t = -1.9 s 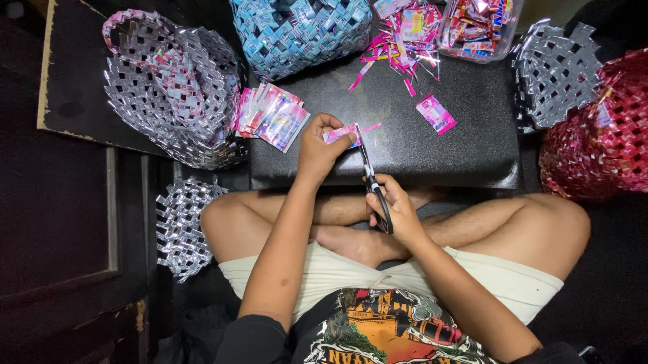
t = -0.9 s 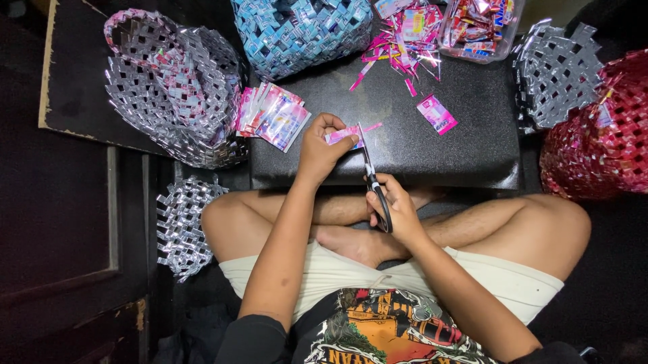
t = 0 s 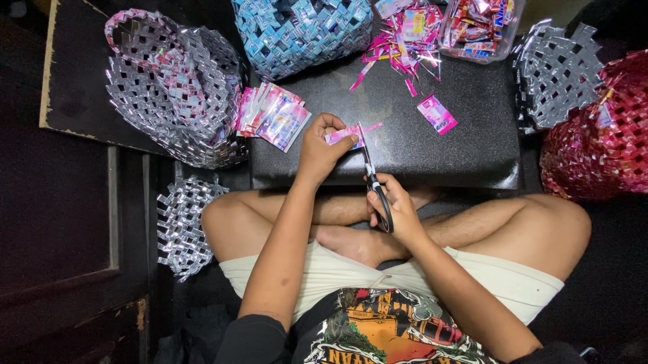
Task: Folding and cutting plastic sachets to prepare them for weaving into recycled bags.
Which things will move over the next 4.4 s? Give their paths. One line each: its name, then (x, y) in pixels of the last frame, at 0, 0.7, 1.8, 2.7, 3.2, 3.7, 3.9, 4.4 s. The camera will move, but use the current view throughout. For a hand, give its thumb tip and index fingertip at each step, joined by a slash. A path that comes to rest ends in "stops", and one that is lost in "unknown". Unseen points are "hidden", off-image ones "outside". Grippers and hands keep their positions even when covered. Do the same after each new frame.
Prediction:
black and white scissors: (374, 185) (373, 184) (373, 184) (498, 134) (489, 133) stops
pink sachet with silver lining: (344, 135) (344, 135) (344, 136) (346, 140) (355, 143) (360, 160) (360, 162) (360, 165)
left hand: (354, 137)/(341, 127) (354, 138)/(340, 128) (355, 140)/(342, 128) (353, 135)/(354, 144) (363, 154)/(356, 152) (370, 175)/(361, 160) (367, 171)/(357, 152) (355, 140)/(361, 146)
right hand: (369, 191)/(366, 178) (370, 192)/(367, 177) (369, 191)/(366, 178) (479, 152)/(511, 139) (478, 152)/(504, 140) (375, 166)/(372, 154) (376, 165)/(374, 157) (372, 163)/(370, 162)

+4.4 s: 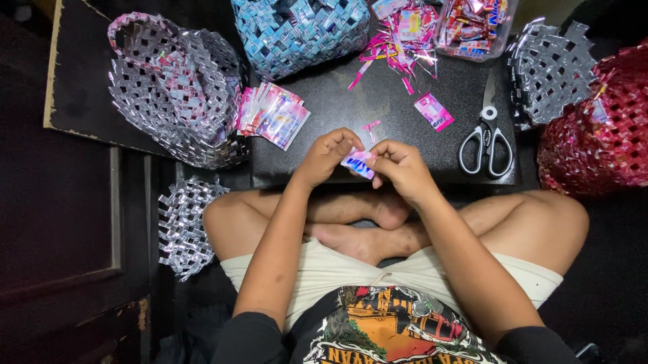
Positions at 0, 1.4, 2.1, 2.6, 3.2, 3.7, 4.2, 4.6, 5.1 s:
pink sachet with silver lining: (359, 164) (368, 172) (366, 168) (361, 159) (356, 154) (369, 157) (366, 167) (357, 166) (372, 155)
left hand: (354, 138)/(360, 144) (349, 170)/(355, 169) (345, 177)/(351, 172) (354, 153)/(356, 153) (349, 162)/(359, 165) (369, 169)/(359, 162) (363, 169)/(359, 174) (349, 167)/(347, 178) (348, 165)/(352, 180)
right hand: (371, 162)/(369, 161) (381, 161)/(380, 171) (377, 156)/(377, 162) (369, 169)/(371, 160) (362, 155)/(366, 155) (376, 161)/(384, 152) (371, 163)/(374, 173) (362, 180)/(367, 173) (386, 158)/(388, 169)

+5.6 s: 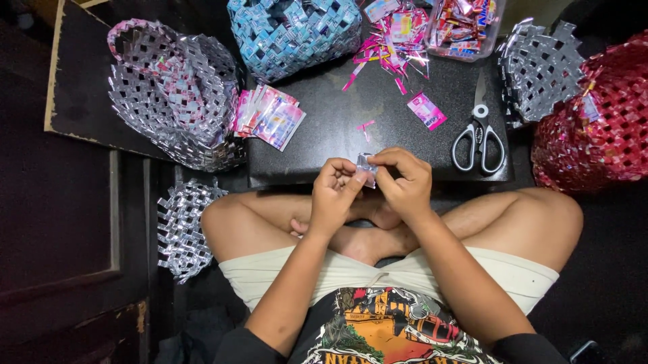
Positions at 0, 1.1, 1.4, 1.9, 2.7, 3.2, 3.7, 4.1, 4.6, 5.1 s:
pink sachet with silver lining: (367, 168) (374, 181) (374, 177) (367, 174) (369, 168) (362, 170) (364, 172) (502, 87) hidden hidden
pink plastic sachet: (426, 111) (426, 111) (426, 111) (426, 111) (426, 111) (426, 111) (426, 111) (426, 111) (426, 111) (411, 128)
left hand: (365, 176)/(356, 170) (372, 190)/(364, 187) (374, 190)/(362, 186) (364, 188)/(358, 181) (365, 184)/(363, 183) (361, 182)/(356, 183) (362, 184)/(346, 173) (347, 179)/(340, 162) (351, 183)/(347, 168) (380, 177)/(367, 155)
right hand: (379, 166)/(372, 164) (383, 175)/(382, 167) (373, 186)/(376, 165) (373, 179)/(373, 171) (370, 182)/(380, 179) (367, 185)/(368, 186) (373, 188)/(378, 181) (522, 96)/(527, 90) (439, 111)/(445, 93) (409, 142)/(414, 118)

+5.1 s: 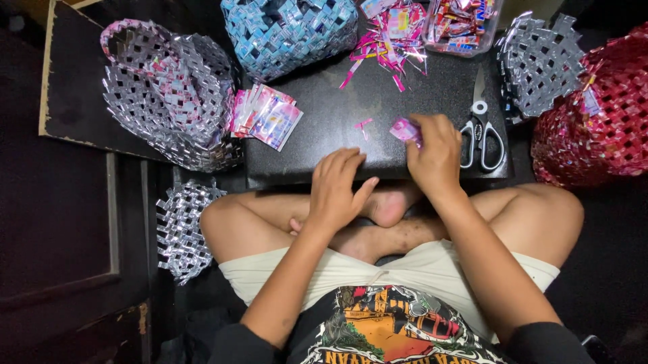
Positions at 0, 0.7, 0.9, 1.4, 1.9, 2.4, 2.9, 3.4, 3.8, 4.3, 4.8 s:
black and white scissors: (479, 120) (479, 120) (479, 120) (479, 120) (479, 120) (480, 122) (449, 139) (387, 192) (383, 202) stops
pink plastic sachet: (406, 130) (382, 122) (375, 118) (359, 109) (355, 114) (349, 113) (347, 117) (348, 146) (353, 156) stops
thin pink sachet trimming: (363, 125) (350, 76) hidden hidden hidden hidden hidden hidden hidden hidden hidden
left hand: (377, 180)/(364, 157) (350, 85)/(348, 61) (350, 92)/(347, 74) (366, 119)/(349, 83) (366, 123)/(356, 99) (353, 120)/(347, 110) (353, 115)/(355, 111) (362, 144)/(359, 147) (366, 154)/(363, 157) stops
right hand: (406, 144)/(410, 119) (386, 124)/(387, 122) (379, 73)/(380, 74) (373, 120)/(379, 81) (374, 122)/(380, 87) (466, 157)/(493, 132) (448, 174)/(466, 143) (379, 215)/(375, 188) (371, 223)/(368, 196) (372, 220)/(367, 196) (374, 218)/(369, 195)

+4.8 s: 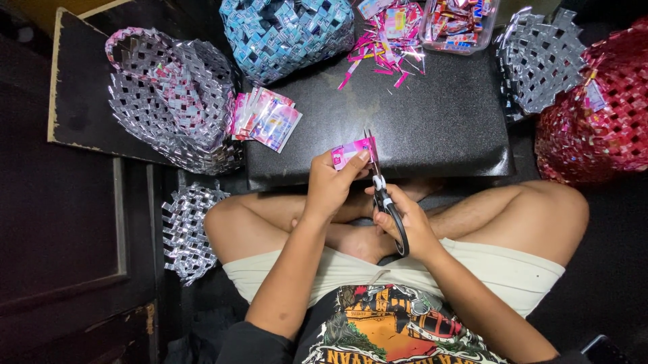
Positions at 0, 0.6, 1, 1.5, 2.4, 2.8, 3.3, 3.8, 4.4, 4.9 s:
black and white scissors: (383, 193) (381, 193) (380, 194) (380, 194) (379, 195) (378, 194) (378, 195) (377, 194) (425, 164) (416, 161)
pink plastic sachet: (353, 154) (353, 153) (352, 152) (352, 153) (351, 155) (350, 154) (350, 155) (349, 155) (342, 160) (372, 187)
left hand: (367, 155)/(364, 156) (367, 154)/(365, 157) (367, 154)/(364, 158) (368, 154)/(366, 159) (366, 156)/(365, 159) (366, 156)/(364, 158) (364, 156)/(363, 157) (364, 155)/(362, 156) (353, 157)/(354, 161) (387, 193)/(382, 201)
right hand: (374, 214)/(369, 192) (373, 214)/(367, 193) (374, 213)/(367, 195) (372, 211)/(367, 196) (371, 212)/(366, 197) (371, 211)/(366, 198) (370, 210)/(366, 198) (369, 210)/(365, 198) (411, 180)/(413, 170) (391, 195)/(400, 163)

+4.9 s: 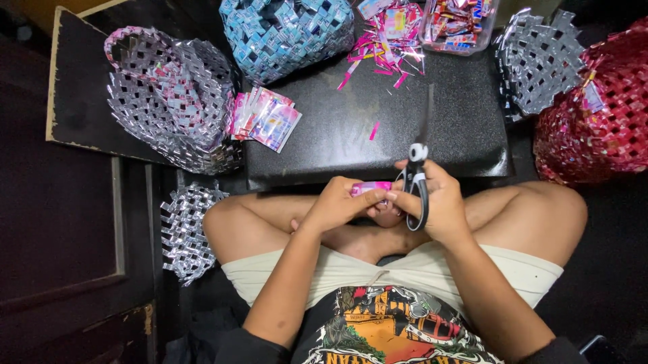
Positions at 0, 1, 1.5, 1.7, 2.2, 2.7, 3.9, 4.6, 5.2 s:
black and white scissors: (416, 164) (421, 156) (413, 162) (416, 168) (410, 174) (436, 166) (401, 186) (384, 210) (382, 209)
pink plastic sachet: (372, 189) (371, 187) (380, 174) (383, 170) (379, 175) (368, 176) (355, 177) (340, 174) (342, 177)
left hand: (386, 195)/(381, 203) (382, 187)/(369, 194) (373, 167)/(357, 166) (380, 178)/(370, 179) (386, 187)/(378, 182) (372, 179)/(373, 172) (364, 187)/(363, 183) (346, 188)/(349, 178) (347, 192)/(350, 181)
right hand: (391, 197)/(400, 166) (387, 190)/(401, 155) (386, 191)/(400, 157) (388, 189)/(405, 158) (383, 194)/(396, 164) (397, 185)/(417, 157) (377, 217)/(383, 182) (378, 238)/(376, 210) (376, 236)/(375, 207)

